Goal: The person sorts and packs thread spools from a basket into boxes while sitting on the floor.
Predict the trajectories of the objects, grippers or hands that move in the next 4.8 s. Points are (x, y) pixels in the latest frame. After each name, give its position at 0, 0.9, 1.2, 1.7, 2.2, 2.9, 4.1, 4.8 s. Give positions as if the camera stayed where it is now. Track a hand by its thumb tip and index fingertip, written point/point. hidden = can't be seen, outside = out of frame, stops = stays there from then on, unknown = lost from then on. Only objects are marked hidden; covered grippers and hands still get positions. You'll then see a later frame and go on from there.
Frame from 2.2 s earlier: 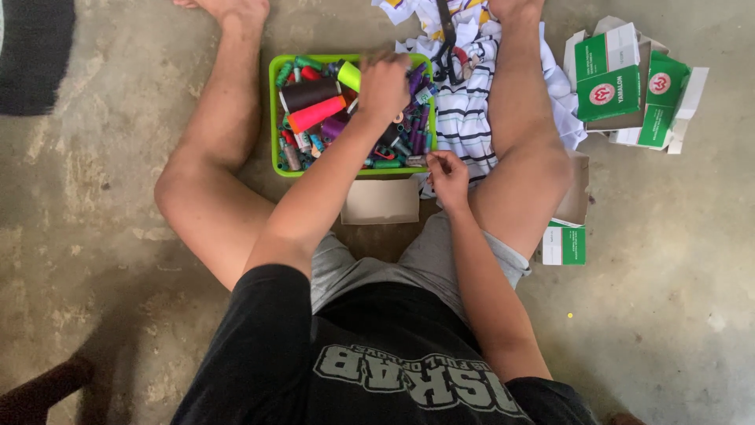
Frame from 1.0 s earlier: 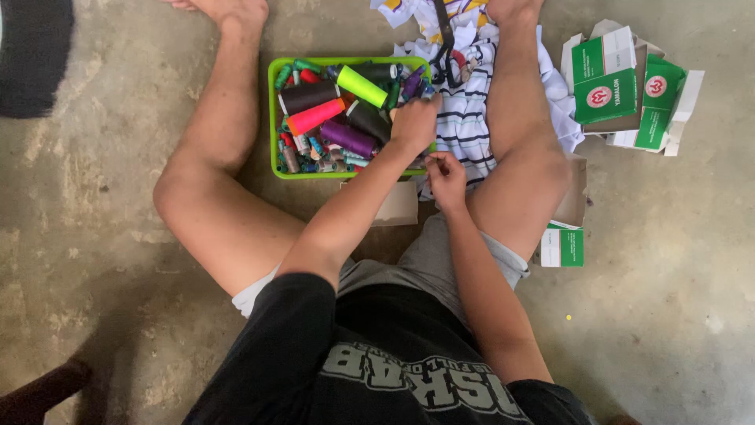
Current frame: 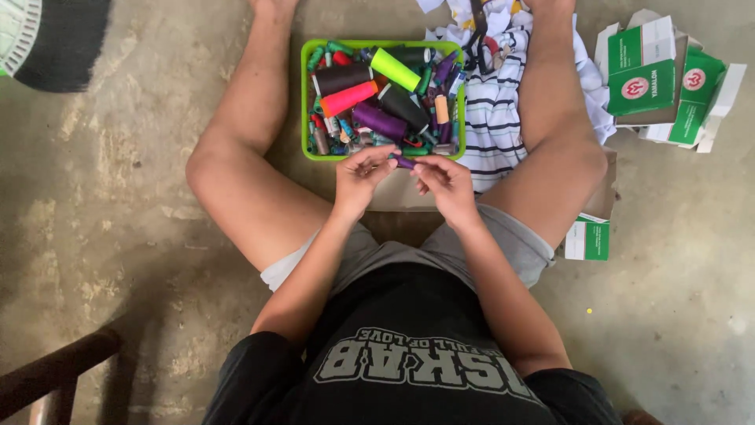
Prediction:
small purple thread spool: (402, 162) (459, 142) (456, 147) (453, 159) (427, 162) (381, 183) (377, 169) (382, 173)
left hand: (401, 164)/(394, 142) (396, 119)/(401, 89) (397, 112)/(389, 60) (367, 145)/(364, 112) (376, 192)/(379, 183) (365, 178)/(364, 176) (372, 186)/(375, 176) (368, 179)/(364, 174)
right hand: (420, 168)/(416, 161) (474, 150)/(463, 153) (471, 156)/(462, 162) (464, 168)/(454, 170) (435, 172)/(430, 174) (388, 187)/(388, 183) (391, 184)/(388, 172) (393, 188)/(395, 176)

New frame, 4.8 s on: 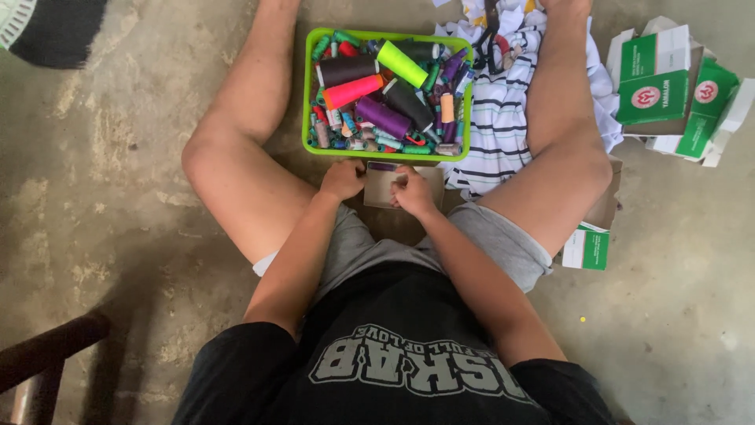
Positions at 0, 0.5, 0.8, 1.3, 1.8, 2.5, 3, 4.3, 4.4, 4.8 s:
small purple thread spool: hidden hidden hidden (456, 124) (394, 203) (397, 176) (384, 175) stops
left hand: (368, 176)/(364, 170) (371, 184)/(367, 179) (370, 184)/(366, 180) (371, 184)/(366, 181) (371, 184)/(367, 183) (368, 183)/(366, 180) (370, 182)/(366, 174) (369, 183)/(362, 186) (372, 181)/(363, 181) (381, 177)/(364, 169)
right hand: (393, 186)/(395, 174) (447, 141)/(435, 136) (438, 121)/(436, 101) (450, 124)/(455, 117) (404, 195)/(401, 188) (400, 183)/(406, 173) (395, 182)/(398, 176) (467, 140)/(469, 134) (468, 129)/(467, 123) (453, 125)/(455, 119)

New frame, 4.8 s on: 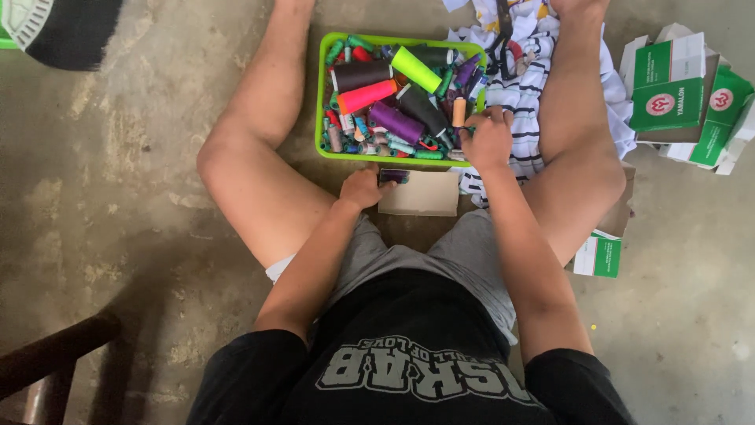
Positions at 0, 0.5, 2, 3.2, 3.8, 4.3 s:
small purple thread spool: (459, 139) (460, 140) (484, 176) (484, 166) (481, 169) (477, 169)
left hand: (392, 181)/(374, 172) (395, 186)/(376, 174) (474, 181)/(473, 196) (477, 173)/(493, 157) (486, 183)/(488, 150) (484, 185)/(485, 156)
right hand: (465, 130)/(467, 124) (465, 130)/(469, 128) (486, 186)/(494, 172) (514, 179)/(516, 159) (492, 181)/(501, 171) (494, 180)/(499, 171)

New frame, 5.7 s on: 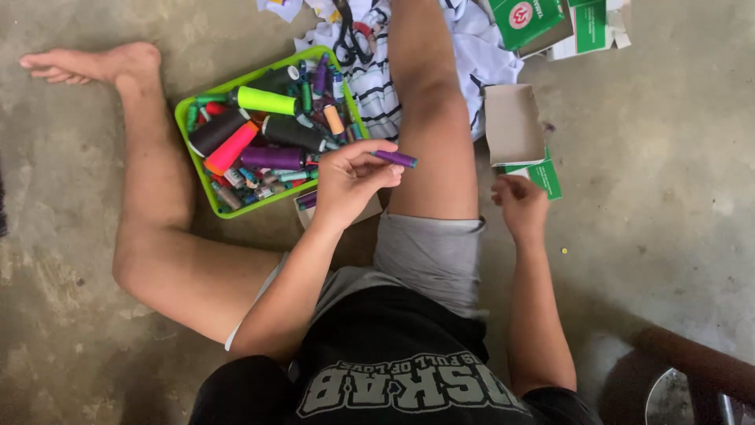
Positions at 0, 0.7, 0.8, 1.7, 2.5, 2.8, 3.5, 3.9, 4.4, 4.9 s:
small purple thread spool: (395, 158) (349, 175) (344, 177) (356, 188) (327, 203) (334, 200) (328, 198) (323, 193) (330, 197) (335, 198)
red-handled thread snips: hidden hidden hidden (411, 198) (373, 207) (379, 198) (373, 214) (372, 212) (361, 217) (358, 219)
left hand: (401, 171)/(395, 146) (356, 184)/(348, 164) (351, 186)/(343, 167) (360, 202)/(352, 175) (337, 218)/(327, 191) (340, 219)/(333, 190) (333, 212)/(326, 187) (331, 205)/(322, 182) (336, 210)/(329, 187) (339, 210)/(333, 187)
right hand: (501, 182)/(500, 178) (467, 190)/(471, 176) (470, 188)/(473, 174) (372, 205)/(391, 203) (346, 206)/(353, 210) (354, 195)/(360, 208) (372, 191)/(369, 234) (373, 195)/(364, 226) (360, 199)/(377, 242) (355, 199)/(383, 241)

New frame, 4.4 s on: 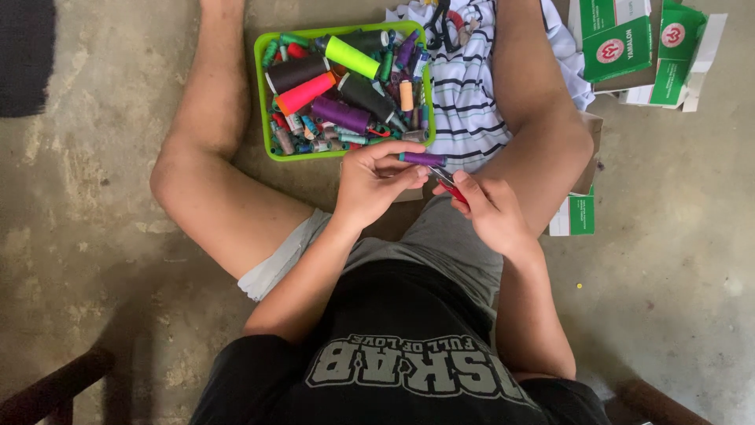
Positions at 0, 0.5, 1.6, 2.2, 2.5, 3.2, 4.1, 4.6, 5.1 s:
red-handled thread snips: (449, 185) (449, 185) (451, 186) (448, 186) (446, 186) (446, 187) (450, 185) (474, 178) (448, 186)
right hand: (455, 168)/(456, 213) (452, 165)/(466, 214) (453, 173)/(460, 210) (453, 175)/(459, 215) (452, 174)/(457, 215) (450, 169)/(459, 215) (449, 182)/(448, 204) (440, 174)/(444, 164) (425, 175)/(422, 167)

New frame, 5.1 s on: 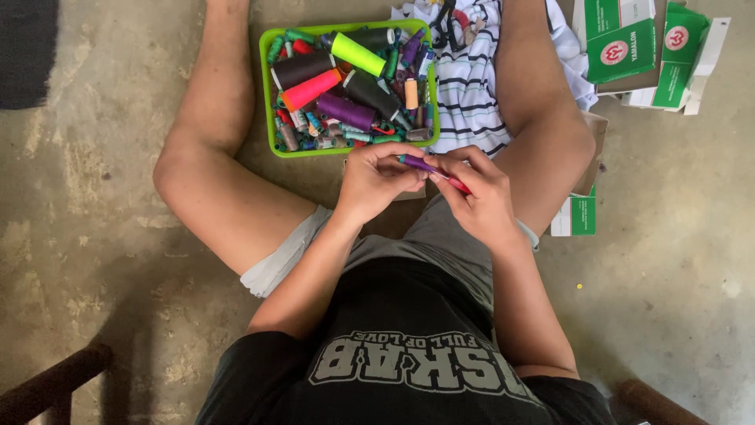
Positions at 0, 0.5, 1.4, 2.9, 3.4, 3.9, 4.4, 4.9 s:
small purple thread spool: (419, 164) (407, 158) (367, 179) (358, 174) stops
red-handled thread snips: (455, 183) (438, 165) (382, 173) (384, 165) (388, 168) (441, 172) (469, 174) (476, 193)
left hand: (421, 176)/(425, 151) (371, 122)/(372, 117) (330, 162)/(328, 168) (351, 174)/(339, 171) (352, 170)/(342, 172) (385, 190)/(393, 176) (471, 238)/(466, 230) (469, 256)/(475, 232)
right hand: (433, 171)/(430, 163) (413, 162)/(426, 179) (374, 179)/(381, 182) (379, 171)/(383, 175) (386, 176)/(387, 179) (437, 176)/(433, 182) (467, 169)/(457, 165) (484, 180)/(474, 178)

